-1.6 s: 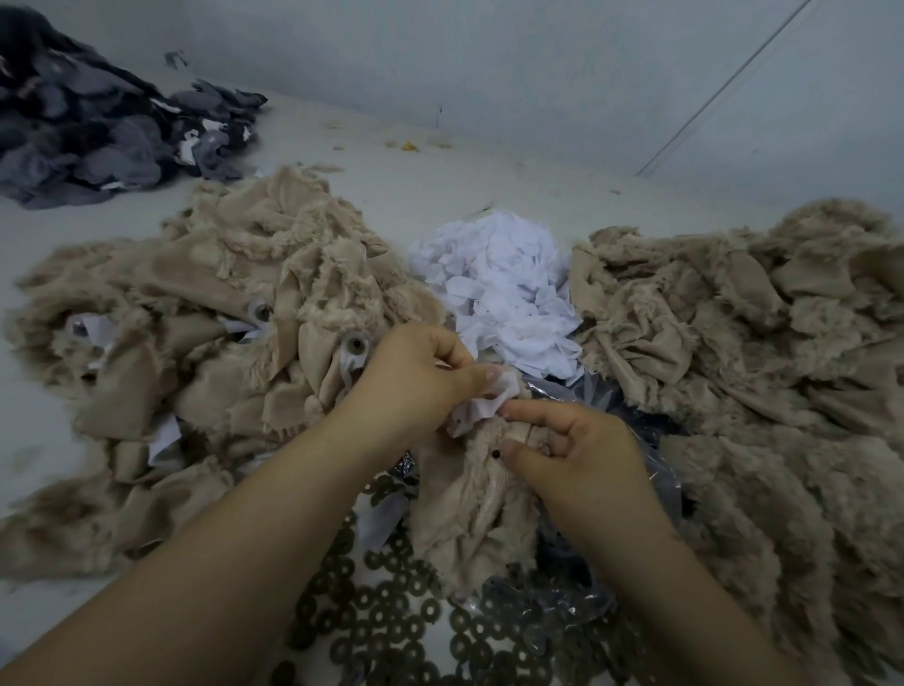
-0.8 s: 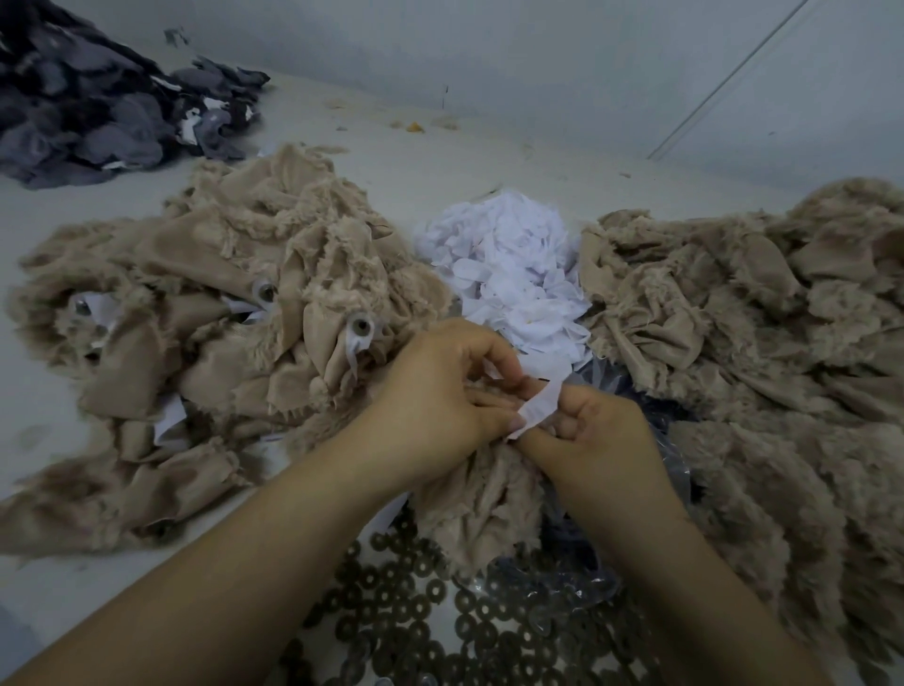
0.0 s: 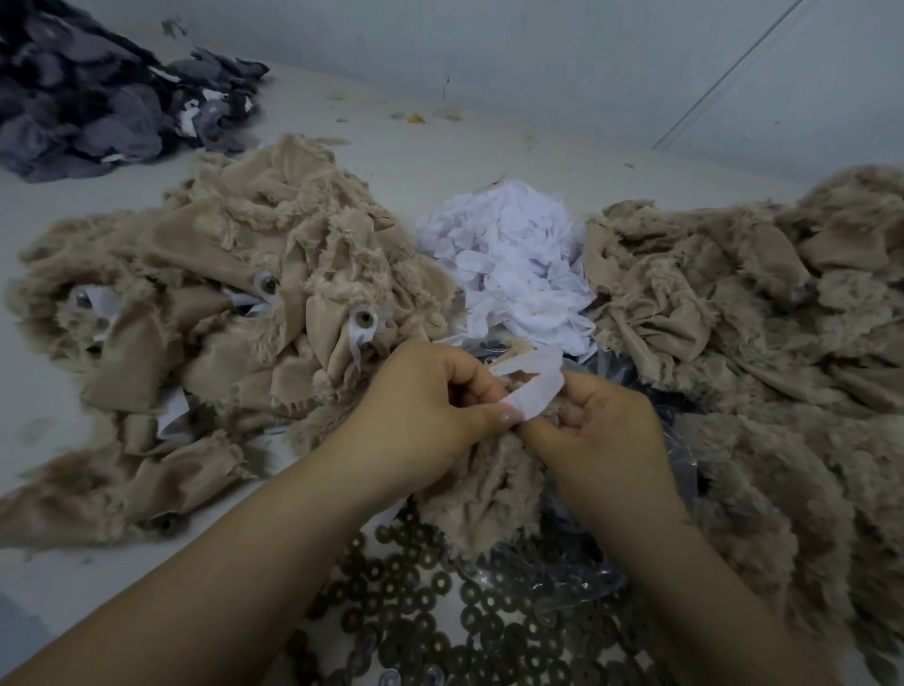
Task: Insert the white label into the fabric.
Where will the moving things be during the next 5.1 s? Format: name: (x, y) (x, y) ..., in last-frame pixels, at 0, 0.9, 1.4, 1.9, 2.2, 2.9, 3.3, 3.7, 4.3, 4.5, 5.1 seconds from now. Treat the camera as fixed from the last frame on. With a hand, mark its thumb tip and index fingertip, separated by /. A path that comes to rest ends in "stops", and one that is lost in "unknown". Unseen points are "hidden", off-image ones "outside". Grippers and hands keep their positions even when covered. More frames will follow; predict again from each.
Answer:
left hand: (518, 406)/(510, 417) (514, 416)/(500, 428) (510, 417)/(505, 430) (509, 409)/(507, 428) (509, 413)/(505, 421) (501, 415)/(494, 423) (493, 419)/(492, 424) (447, 472)/(425, 470) (412, 548)/(379, 523) (430, 556)/(408, 529) (487, 435)/(481, 448)
right hand: (504, 406)/(504, 379) (509, 414)/(499, 396) (509, 419)/(498, 400) (498, 409)/(495, 386) (513, 400)/(511, 389) (513, 406)/(535, 398) (506, 410)/(512, 391) (503, 411)/(533, 338) (502, 416)/(565, 318) (505, 415)/(562, 321) (494, 423)/(535, 338)

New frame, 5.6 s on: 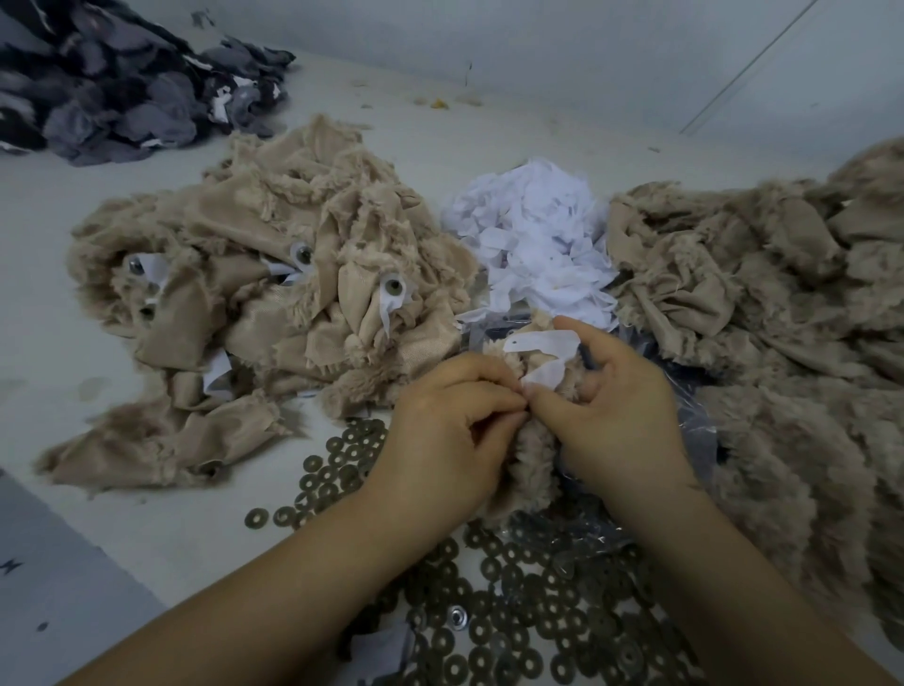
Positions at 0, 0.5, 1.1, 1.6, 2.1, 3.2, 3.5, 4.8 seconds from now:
tan plush fabric piece: (531, 438) (520, 442) (521, 446) (521, 438) (518, 436) (528, 388) (525, 387) (537, 393)
white fabric label: (551, 354) (548, 356) (548, 349) (560, 433) (568, 459) (546, 468) (542, 466) (549, 477)
dark round washer: hidden hidden hidden hidden (509, 460) hidden hidden (530, 415)
left hand: (511, 404)/(521, 394) (516, 393)/(511, 391) (520, 393)/(517, 394) (527, 438)/(525, 434) (514, 375)/(522, 399) (503, 351)/(514, 374) (496, 338)/(511, 368) (511, 354)/(516, 378)
right hand: (522, 380)/(547, 314) (520, 382)/(516, 351) (527, 379)/(514, 353) (533, 366)/(525, 366) (524, 356)/(505, 386) (542, 359)/(509, 354) (535, 363)/(519, 360) (531, 362)/(488, 353)

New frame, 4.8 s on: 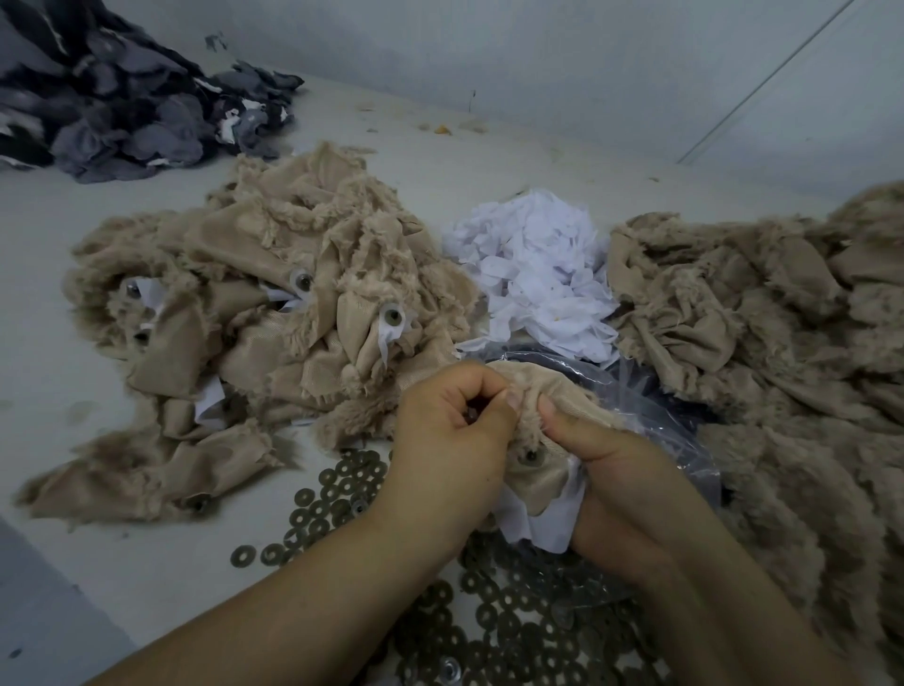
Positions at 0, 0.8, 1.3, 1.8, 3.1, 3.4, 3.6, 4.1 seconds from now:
tan plush fabric piece: (537, 431) (538, 439) (539, 440) (531, 440) (516, 413) (521, 411) stops
white fabric label: (548, 521) (548, 512) (549, 517) (540, 521) (527, 482) (532, 488) (532, 492) (533, 497)
dark round washer: (530, 454) (527, 452) (526, 450) (521, 454) (499, 426) (503, 429) stops
left hand: (511, 390)/(515, 415) (512, 403)/(504, 431) (503, 408)/(506, 441) (496, 389)/(509, 423) (481, 378)/(487, 409) (481, 379)/(488, 412) (482, 379)/(491, 411) (486, 386)/(491, 413)
right hand: (531, 400)/(487, 388) (532, 401)/(495, 391) (532, 404)/(493, 403) (519, 408)/(487, 406) (567, 509)/(569, 480) unknown

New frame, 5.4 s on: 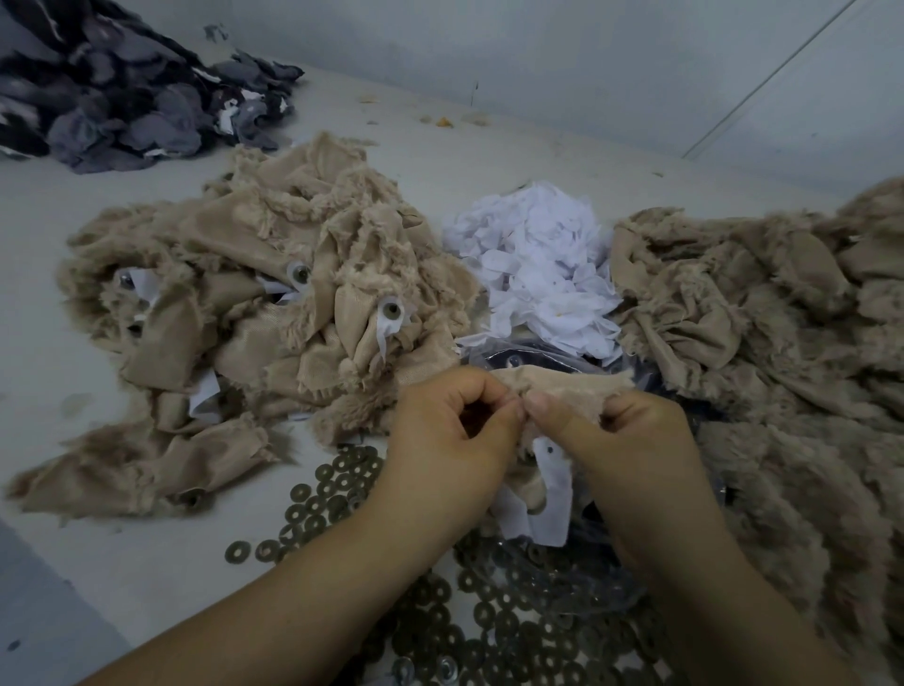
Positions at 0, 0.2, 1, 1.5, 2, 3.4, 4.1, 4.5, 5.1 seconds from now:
tan plush fabric piece: (537, 424) (536, 428) (545, 417) (567, 408) (567, 418) (536, 469) (549, 468) (551, 467) (492, 471)
white fabric label: (548, 509) (556, 511) (545, 503) (550, 508) (550, 488) (537, 466) (539, 458) (534, 464) (528, 475)
left hand: (520, 396)/(522, 420) (517, 395)/(525, 422) (512, 393)/(511, 423) (572, 459)/(545, 445) (552, 436)/(547, 443) (540, 422)/(520, 409) (523, 400)/(525, 402) (517, 403)/(527, 382) (426, 467)/(399, 471)
right hand: (541, 392)/(568, 442) (544, 394)/(569, 455) (539, 402)/(541, 382) (535, 407)/(558, 355) (540, 402)/(550, 365) (541, 409)/(539, 361) (542, 394)/(556, 370) (536, 394)/(564, 342) (527, 411)/(519, 401)

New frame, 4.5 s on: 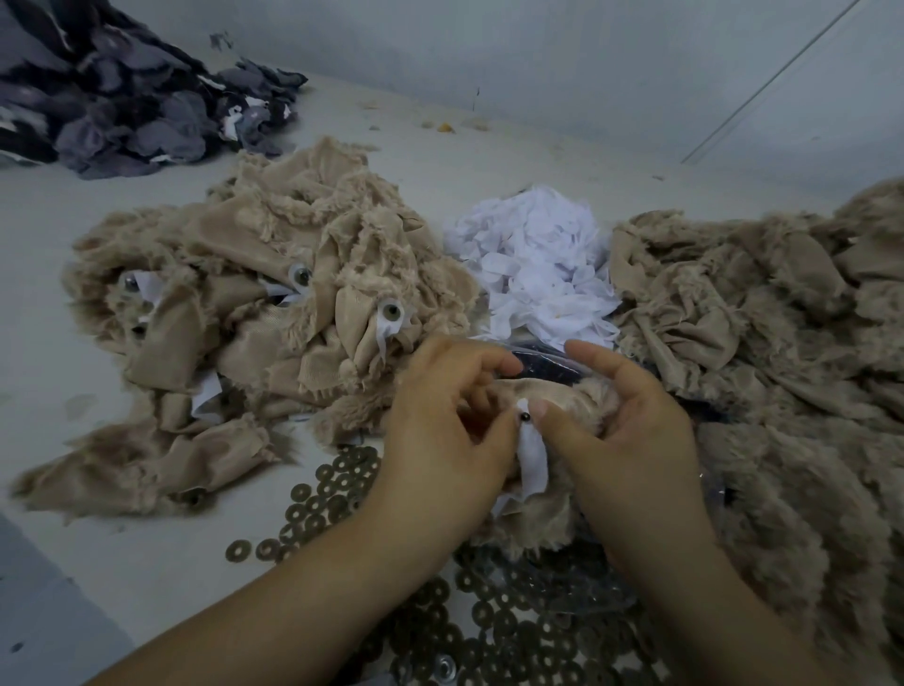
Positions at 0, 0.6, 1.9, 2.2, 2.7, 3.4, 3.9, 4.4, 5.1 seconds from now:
tan plush fabric piece: (548, 467) (486, 478) (484, 482) (482, 484) (488, 480) (514, 494) (532, 499) (531, 495) (502, 479)
white fabric label: (531, 464) (525, 474) (521, 481) (519, 483) (523, 480) (532, 486) (531, 482) (522, 482) (522, 463)
left hand: (514, 403)/(524, 382) (425, 467)/(398, 471) (396, 456)/(399, 467) (395, 451)/(402, 460) (399, 441)/(410, 452) (519, 420)/(541, 401) (512, 414)/(518, 399) (523, 425)/(521, 420) (511, 405)/(508, 380)
right hand: (533, 394)/(561, 343) (524, 411)/(516, 401) (513, 419)/(506, 413) (510, 421)/(504, 413) (514, 420)/(505, 414) (517, 422)/(502, 398) (529, 410)/(511, 403) (525, 409)/(510, 393) (529, 392)/(508, 373)

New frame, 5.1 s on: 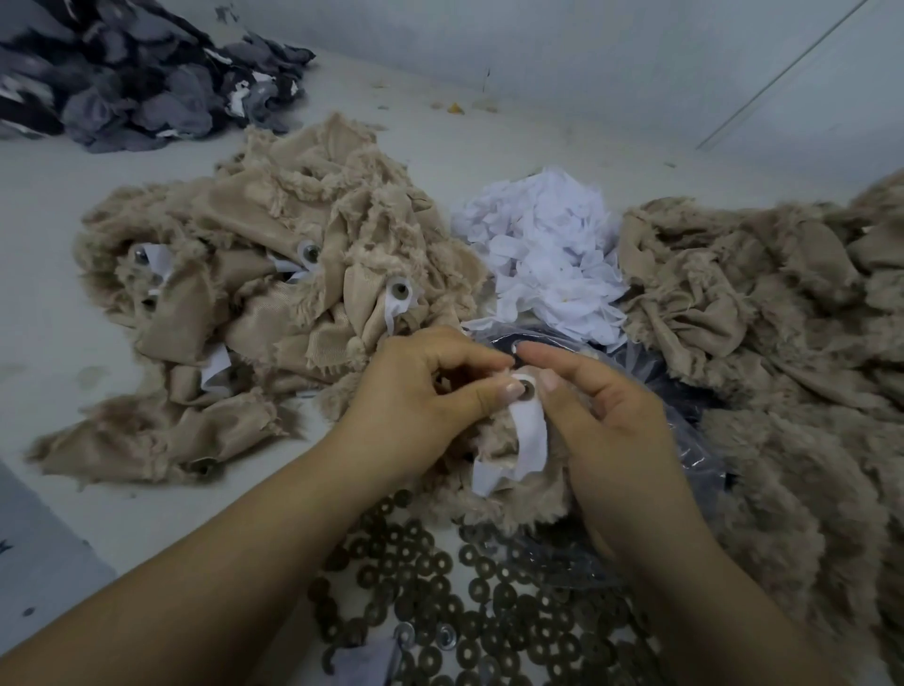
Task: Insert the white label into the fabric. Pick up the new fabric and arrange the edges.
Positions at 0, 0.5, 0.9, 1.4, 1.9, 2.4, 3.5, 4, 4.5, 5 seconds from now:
tan plush fabric piece: (508, 453) (516, 426) (494, 406) (494, 361) (406, 250) (449, 269) (410, 268) stops
white fabric label: (527, 441) (511, 418) (525, 375) (509, 343) hidden hidden hidden hidden hidden hidden
tan plush fabric piece: (696, 301) (696, 301) (696, 301) (696, 301) (696, 301) (701, 306) (602, 303) (538, 325) (544, 377) (541, 365)
dark round washer: (524, 388) (510, 356) (498, 331) hidden hidden hidden hidden hidden hidden hidden
left hand: (517, 384)/(515, 360) (505, 354)/(478, 391) (500, 324)/(478, 339) (483, 325)/(523, 321) (460, 305)/(450, 287) (453, 341)/(437, 330) (469, 355)/(475, 350) (541, 374)/(556, 310) (539, 320)/(537, 313) (485, 353)/(510, 324)
right hand: (535, 373)/(515, 353) (494, 408)/(531, 334) (512, 396)/(514, 353) (465, 429)/(496, 341) (547, 380)/(550, 334) (652, 372)/(666, 326) (579, 327)/(592, 298) (550, 346)/(521, 303) (571, 323)/(567, 332) (607, 326)/(587, 318)

